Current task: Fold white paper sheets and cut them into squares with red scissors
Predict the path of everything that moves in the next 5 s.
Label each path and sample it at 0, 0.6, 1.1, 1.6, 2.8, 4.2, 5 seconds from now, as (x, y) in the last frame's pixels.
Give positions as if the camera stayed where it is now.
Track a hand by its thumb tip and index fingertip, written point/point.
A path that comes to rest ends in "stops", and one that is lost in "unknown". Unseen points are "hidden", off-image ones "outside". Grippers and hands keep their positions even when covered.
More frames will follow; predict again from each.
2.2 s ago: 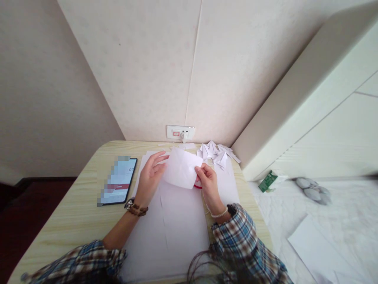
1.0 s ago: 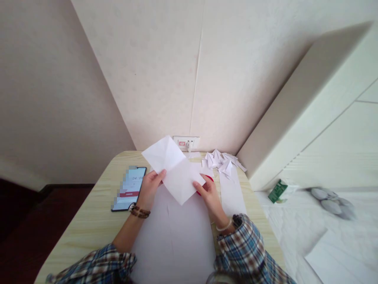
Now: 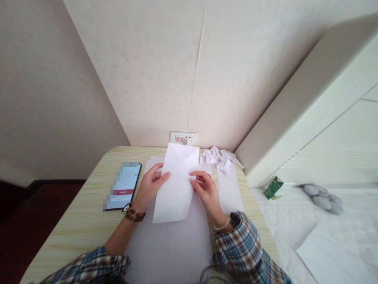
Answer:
creased white paper sheet: (177, 182) (180, 174) (179, 175) (180, 175) (178, 173) (178, 184) (181, 189)
left hand: (174, 174)/(171, 167) (169, 171)/(166, 170) (170, 171)/(171, 171) (170, 172)/(171, 172) (166, 170)/(167, 169) (165, 169)/(172, 171) (176, 177)/(173, 175)
right hand: (192, 181)/(191, 176) (194, 179)/(195, 171) (194, 179)/(195, 170) (194, 179)/(202, 163) (196, 178)/(192, 173) (197, 187)/(188, 174) (194, 178)/(194, 182)

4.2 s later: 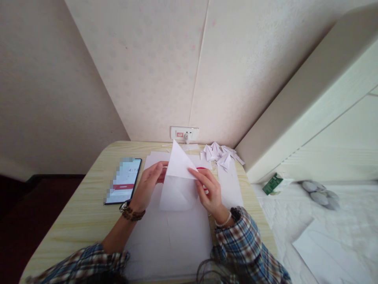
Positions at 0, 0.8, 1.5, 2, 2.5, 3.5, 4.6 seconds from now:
creased white paper sheet: (178, 178) (181, 184) (180, 184) (182, 188) (181, 192) (180, 218) (178, 218)
left hand: (166, 164)/(173, 165) (177, 172)/(174, 170) (175, 172)/(172, 172) (182, 176)/(179, 173) (183, 179)/(179, 177) (186, 195)/(186, 195) (185, 197)/(186, 198)
right hand: (198, 182)/(189, 169) (195, 173)/(195, 177) (192, 174)/(192, 176) (187, 179)/(188, 180) (186, 181)/(186, 181) (191, 178)/(199, 183) (193, 175)/(195, 182)

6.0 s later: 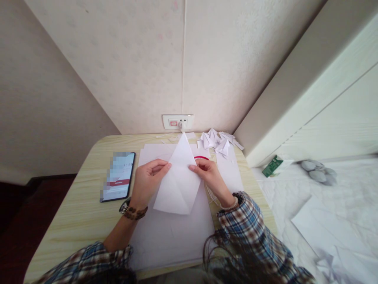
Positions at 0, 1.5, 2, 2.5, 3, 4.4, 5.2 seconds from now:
creased white paper sheet: (179, 181) (183, 185) (181, 188) (181, 189) (181, 193) (179, 195) (180, 202)
left hand: (171, 166)/(170, 168) (177, 169)/(175, 173) (178, 170)/(177, 174) (180, 172)/(179, 175) (179, 172)/(179, 176) (180, 175)/(178, 179) (182, 180)/(183, 178)
right hand: (189, 166)/(194, 173) (192, 162)/(197, 167) (193, 161)/(197, 166) (194, 161)/(198, 166) (194, 161)/(199, 167) (194, 162)/(200, 168) (192, 163)/(201, 170)

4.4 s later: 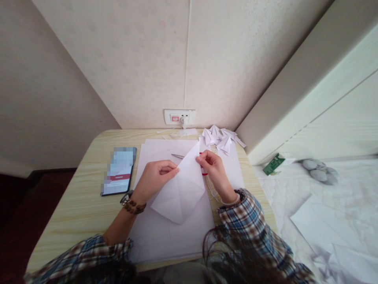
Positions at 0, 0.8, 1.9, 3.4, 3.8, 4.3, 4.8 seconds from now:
creased white paper sheet: (180, 190) (181, 198) (179, 207) (182, 206) (187, 210) (179, 206) (173, 202)
left hand: (181, 170)/(179, 174) (182, 175)/(184, 174) (184, 177)/(181, 184) (179, 163)/(183, 163) (175, 164)/(172, 173) (177, 163)/(174, 162) (168, 159)/(165, 158)
right hand: (196, 157)/(202, 164) (194, 159)/(202, 166) (194, 158)/(196, 161) (186, 169)/(188, 173) (179, 178)/(174, 182) (179, 173)/(185, 181) (199, 166)/(194, 158)

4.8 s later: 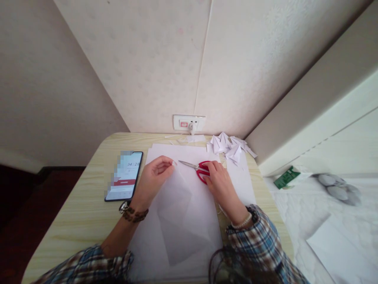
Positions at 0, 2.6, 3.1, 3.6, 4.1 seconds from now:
creased white paper sheet: (180, 216) (178, 204) stops
red-handled scissors: (200, 168) (189, 178) (187, 177) (188, 174) (190, 173)
right hand: (207, 175)/(202, 166) (184, 185)/(190, 198) (183, 184)/(197, 195) (188, 181)/(198, 192) (190, 179)/(200, 190)

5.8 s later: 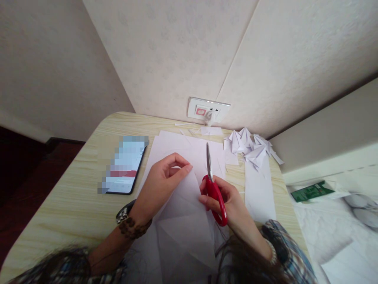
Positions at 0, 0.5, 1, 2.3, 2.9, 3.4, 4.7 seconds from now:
creased white paper sheet: (185, 224) (191, 218) (187, 204) (188, 211) stops
red-handled scissors: (211, 181) (216, 180) (215, 182) (208, 193) (208, 192) (211, 187) (208, 191)
left hand: (192, 166)/(188, 171) (204, 183)/(197, 184) (196, 168)/(194, 160) (198, 170)/(193, 170) (198, 170)/(194, 169) (198, 165)/(196, 162) (198, 173)/(195, 173)
right hand: (195, 198)/(203, 194) (199, 191)/(208, 192) (215, 187)/(210, 201) (199, 195)/(199, 210) (198, 193)/(204, 212) (207, 191)/(209, 208) (198, 193)/(205, 212)

